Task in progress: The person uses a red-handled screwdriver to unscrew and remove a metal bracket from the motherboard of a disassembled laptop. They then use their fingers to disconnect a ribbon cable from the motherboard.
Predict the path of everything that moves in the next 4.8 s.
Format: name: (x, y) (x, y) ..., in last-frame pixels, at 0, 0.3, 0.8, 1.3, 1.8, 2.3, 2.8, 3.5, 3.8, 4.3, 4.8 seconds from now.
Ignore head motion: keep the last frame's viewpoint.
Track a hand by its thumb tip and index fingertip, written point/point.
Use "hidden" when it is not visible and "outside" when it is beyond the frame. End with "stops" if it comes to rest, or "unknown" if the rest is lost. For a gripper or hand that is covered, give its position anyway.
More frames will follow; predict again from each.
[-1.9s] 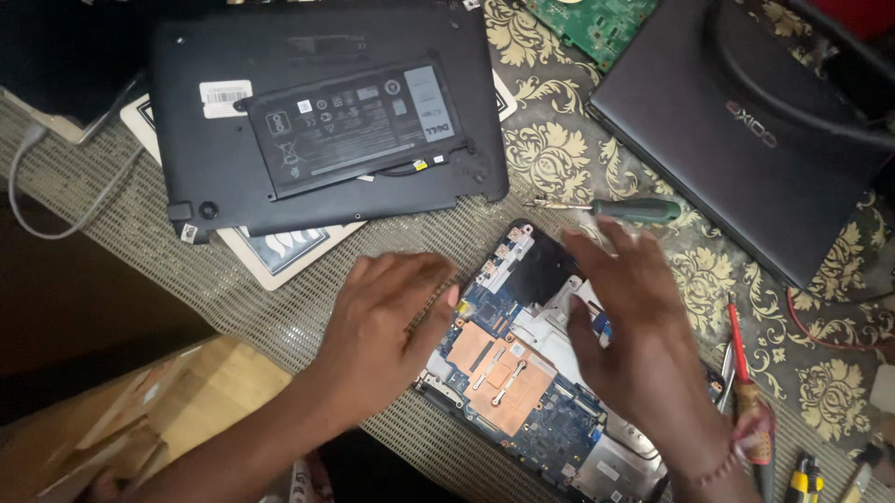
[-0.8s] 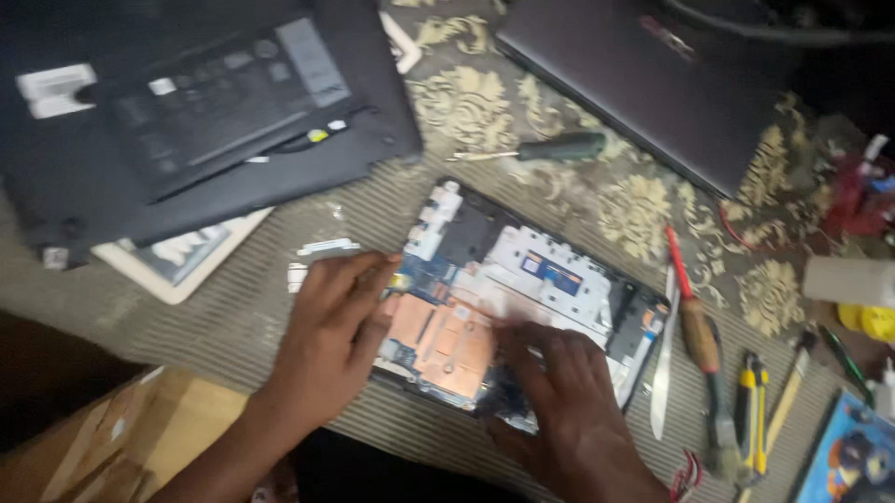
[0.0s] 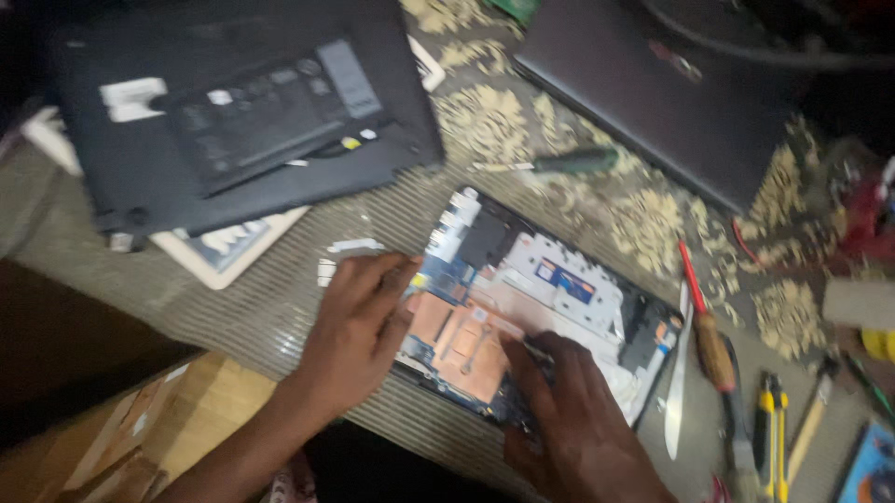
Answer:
white ribbon cable with blue tab: hidden hidden hidden hidden hidden (480, 279) (480, 279) (500, 280) (488, 276) (503, 279) (483, 287)
left hand: (413, 304)/(421, 261) (404, 302)/(410, 259) (405, 305)/(411, 259) (430, 303)/(429, 254) (433, 296)/(445, 241) (438, 375)/(445, 303) (447, 365)/(455, 307) (412, 376)/(418, 316) (443, 339)/(450, 285) (445, 321)/(447, 266) (444, 323)/(452, 274)
right hand: (513, 433)/(510, 342) (512, 430)/(505, 346) (504, 420)/(501, 344) (502, 412)/(499, 337) (519, 416)/(524, 360) (544, 445)/(546, 407) (542, 364)/(539, 334) (502, 287)/(504, 290) (487, 293)/(485, 281) (479, 293)/(470, 266) (481, 297)/(484, 291)

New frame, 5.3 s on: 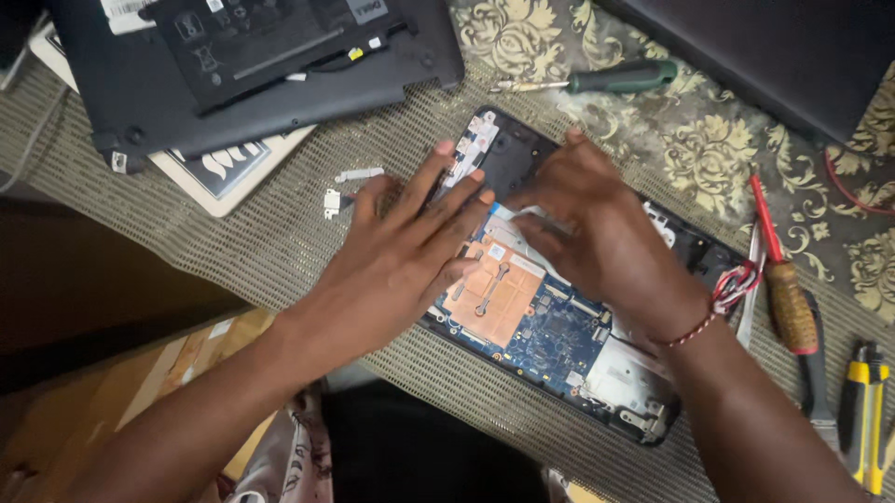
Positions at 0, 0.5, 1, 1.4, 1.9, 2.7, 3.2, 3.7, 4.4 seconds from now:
left hand: (470, 264)/(486, 197) (465, 262)/(476, 199) (463, 264)/(475, 204) (459, 265)/(475, 204) (458, 267)/(478, 211) stops

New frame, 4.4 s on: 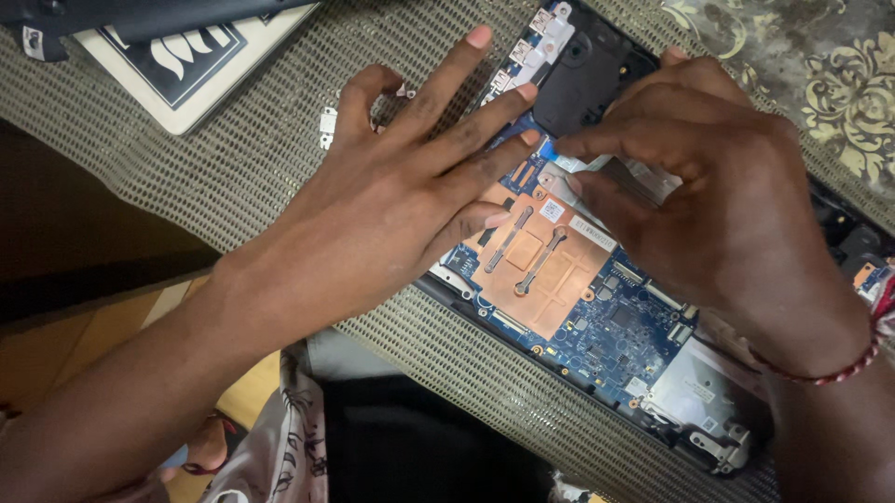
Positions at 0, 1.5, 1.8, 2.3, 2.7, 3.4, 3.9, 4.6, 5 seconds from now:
white ribbon cable with blue tab: (572, 163) (574, 164) (575, 161) (579, 164) (581, 164) (580, 169) (576, 166) (587, 157) (592, 162)
left hand: (499, 214)/(529, 140) (509, 218)/(534, 146) (501, 212)/(538, 145) (500, 212)/(541, 145) (489, 215)/(533, 143) (499, 250)/(529, 146) (499, 247)/(523, 142) (517, 182)/(544, 111) (500, 173)/(555, 142)
right hand: (564, 175)/(560, 145) (559, 179)/(565, 152) (559, 179)/(567, 149) (566, 175)/(573, 127) (570, 175)/(568, 128) (581, 171)/(573, 114) (561, 178)/(574, 153) (581, 171)/(580, 137) (599, 170)/(611, 193)

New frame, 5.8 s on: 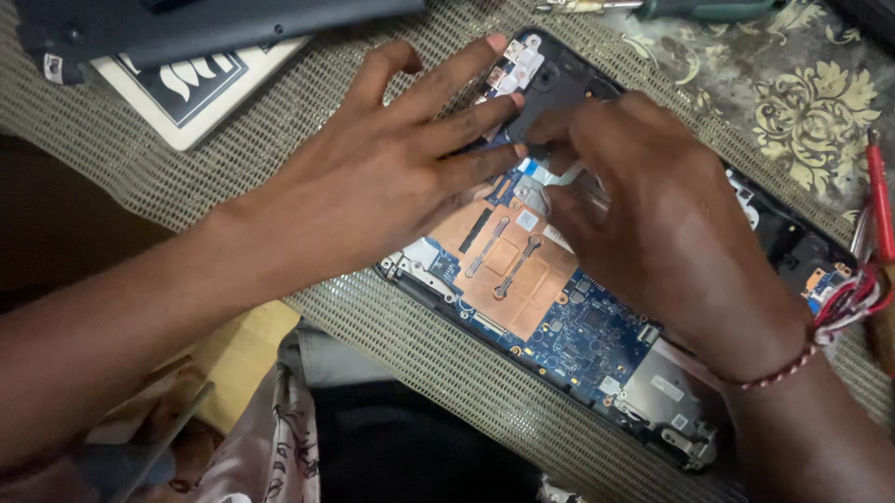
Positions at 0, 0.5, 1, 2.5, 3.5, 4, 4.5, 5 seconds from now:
right hand: (560, 200)/(545, 148) (562, 190)/(551, 189) (552, 195)/(538, 180) (545, 186)/(534, 190) (551, 185)/(518, 176) (552, 190)/(544, 165) (539, 176)/(544, 142) (537, 181)/(549, 140)

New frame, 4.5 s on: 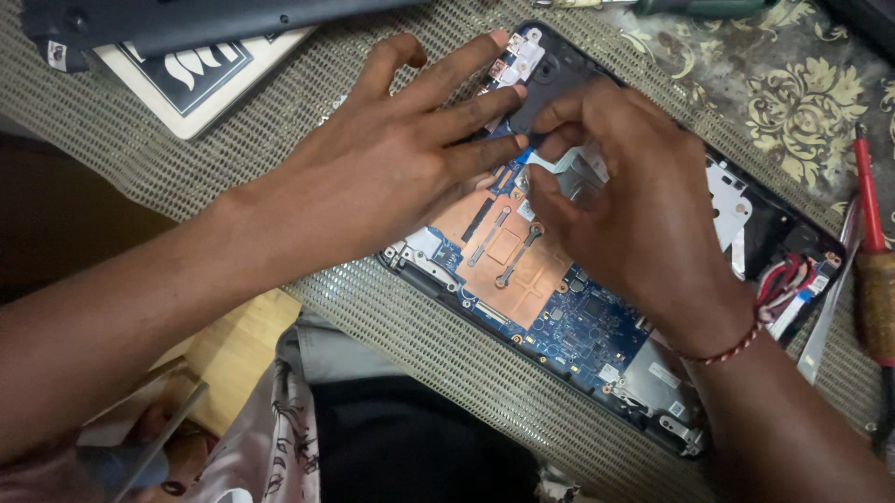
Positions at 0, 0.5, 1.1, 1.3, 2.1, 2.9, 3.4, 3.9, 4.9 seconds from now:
white ribbon cable with blue tab: (550, 165) (549, 166) (550, 166) (550, 166) (551, 166) (551, 168) (547, 154) (549, 158) (533, 156)
right hand: (539, 167)/(545, 132) (537, 173)/(550, 131) (540, 176)/(553, 131) (537, 171)/(551, 129) (538, 171)/(550, 134) (536, 178)/(553, 140) (535, 161)/(557, 133) (533, 157)/(536, 144) (537, 143)/(544, 199)

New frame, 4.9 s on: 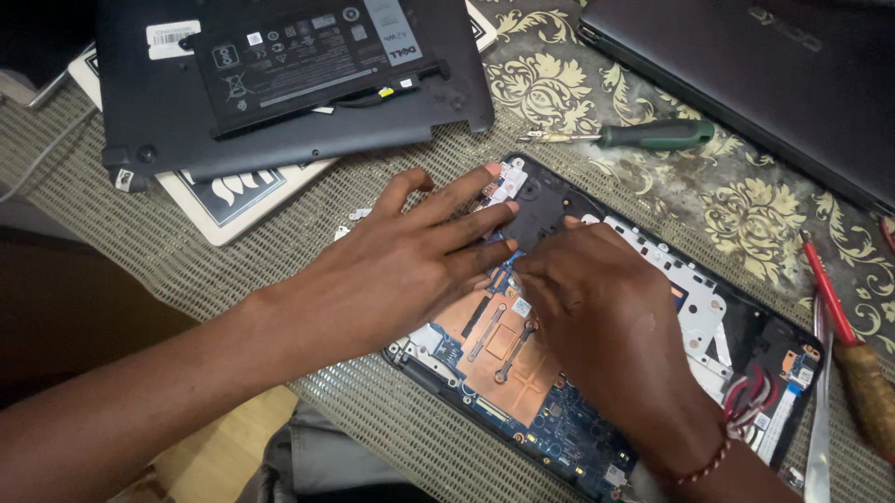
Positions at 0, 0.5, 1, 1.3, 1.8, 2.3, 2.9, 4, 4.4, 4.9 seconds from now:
white ribbon cable with blue tab: (523, 265) (520, 263) (516, 261) (536, 268) (536, 262) (532, 259) (541, 245) (538, 253) (546, 254) (528, 260)
left hand: (484, 283)/(506, 250) (481, 281)/(512, 247) (480, 305)/(508, 247) (480, 306)/(504, 251) (476, 302)/(505, 252) (475, 295)/(505, 253) (476, 295)/(508, 250) (528, 259)/(519, 265) (524, 260)/(507, 286) (517, 249)/(501, 273)
right hand: (526, 255)/(535, 302) (532, 254)/(539, 302) (530, 259)/(525, 284) (533, 278)/(527, 256) (524, 279)/(526, 247) (537, 270)/(534, 256) (541, 267)/(539, 259) (558, 264)/(549, 261) (567, 255)/(570, 233) (538, 274)/(536, 266)

